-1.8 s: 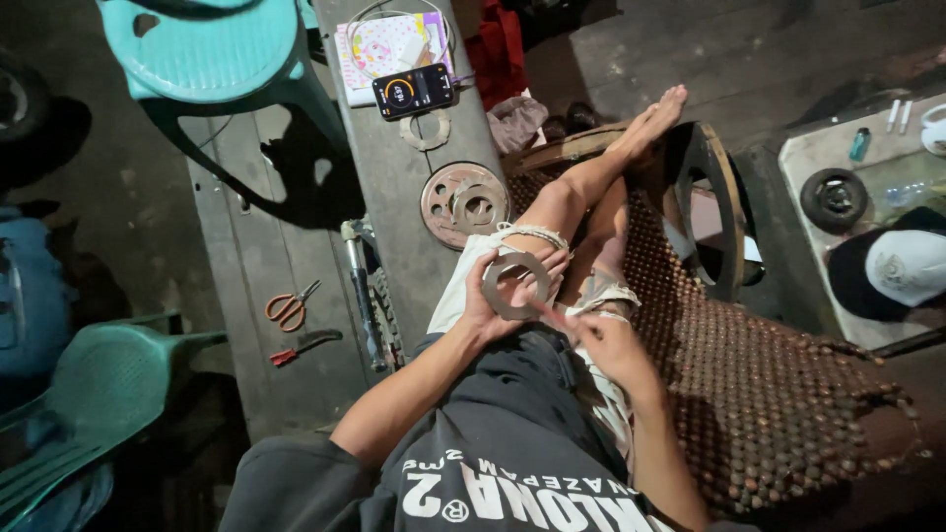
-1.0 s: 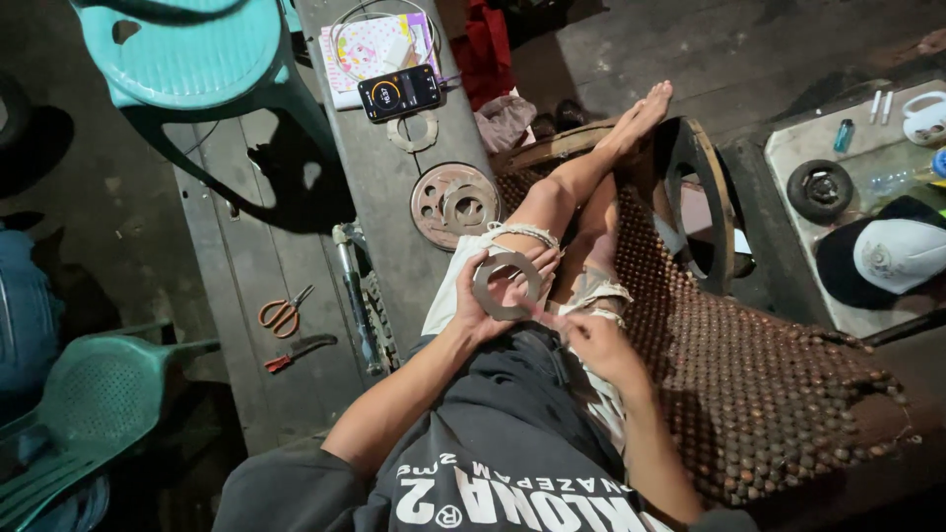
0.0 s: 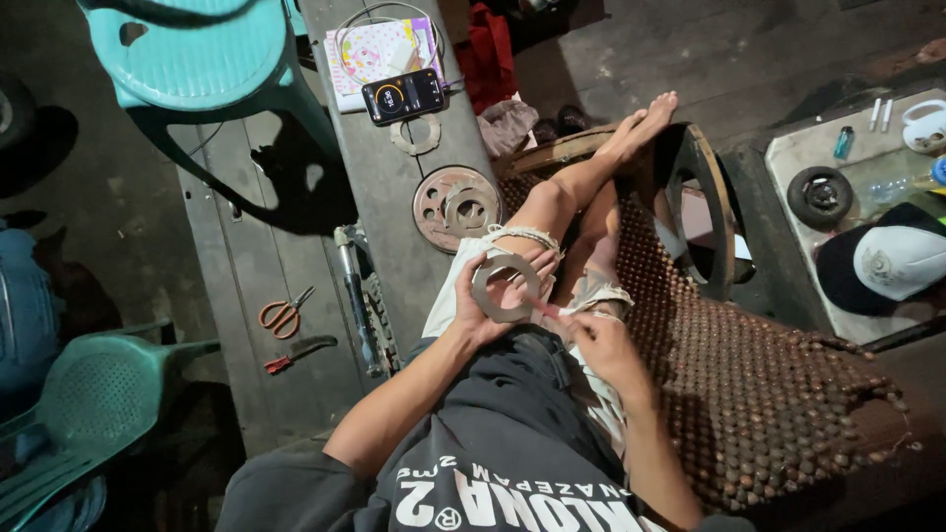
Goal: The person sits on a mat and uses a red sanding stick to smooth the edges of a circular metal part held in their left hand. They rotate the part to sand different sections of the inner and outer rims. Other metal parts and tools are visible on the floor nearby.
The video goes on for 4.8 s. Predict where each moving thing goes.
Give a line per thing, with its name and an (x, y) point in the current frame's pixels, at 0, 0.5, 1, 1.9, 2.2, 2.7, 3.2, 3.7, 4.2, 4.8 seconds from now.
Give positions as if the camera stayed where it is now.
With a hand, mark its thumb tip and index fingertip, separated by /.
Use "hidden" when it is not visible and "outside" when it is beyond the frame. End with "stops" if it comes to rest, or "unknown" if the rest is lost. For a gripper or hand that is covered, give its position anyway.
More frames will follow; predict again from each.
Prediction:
flat metal ring: (506, 288) (504, 290) (510, 287) (509, 291) (506, 290) (509, 292) (503, 290) (474, 305) (474, 308) (515, 304)
red sanding stick: (551, 312) (554, 294) (554, 308) (554, 294) (555, 292) (532, 309) (540, 311) (522, 325) (536, 305) (566, 298)
left hand: (479, 251)/(538, 246) (477, 253)/(535, 247) (484, 252)/(542, 250) (480, 254)/(539, 251) (477, 253)/(535, 249) (480, 254)/(539, 249) (477, 254)/(534, 248) (440, 277)/(494, 261) (441, 279)/(494, 265) (493, 269)/(543, 273)
right hand: (567, 323)/(567, 334) (578, 315)/(574, 326) (575, 324)/(568, 327) (577, 307)/(573, 330) (581, 311)/(573, 323) (558, 324)/(555, 329) (562, 324)/(563, 339) (548, 335)/(546, 331) (559, 313)/(572, 323) (591, 322)/(596, 329)

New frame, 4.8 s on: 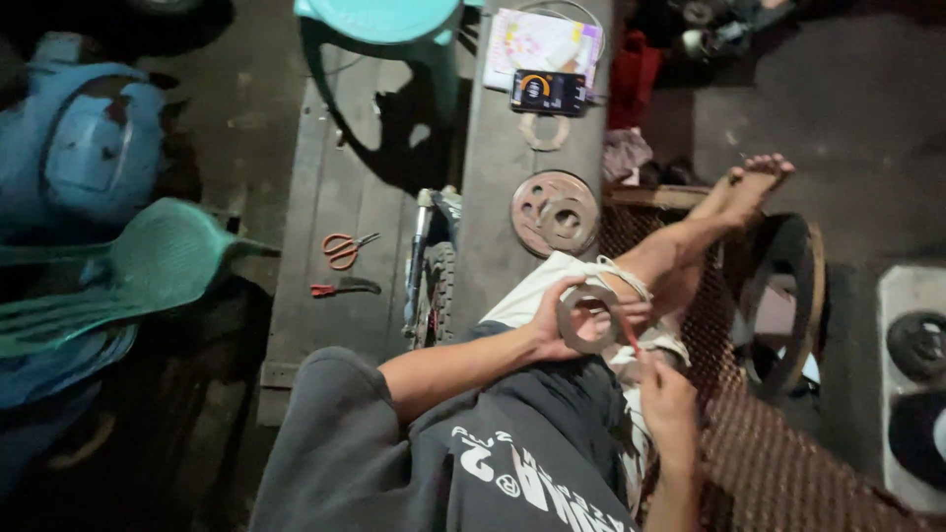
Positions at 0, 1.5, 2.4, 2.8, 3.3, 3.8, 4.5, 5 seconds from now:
red sanding stick: (630, 334) (610, 304) (625, 310) (629, 328) (614, 346) (594, 346) (619, 340) (630, 325)
left hand: (582, 277)/(631, 300) (572, 260)/(626, 280) stops
right hand: (646, 367)/(646, 375) (624, 317)/(617, 346) (640, 329)/(634, 355) (648, 348)/(642, 383) (634, 367)/(625, 383) (621, 373)/(612, 383) (645, 363)/(633, 372) (651, 351)/(639, 370)

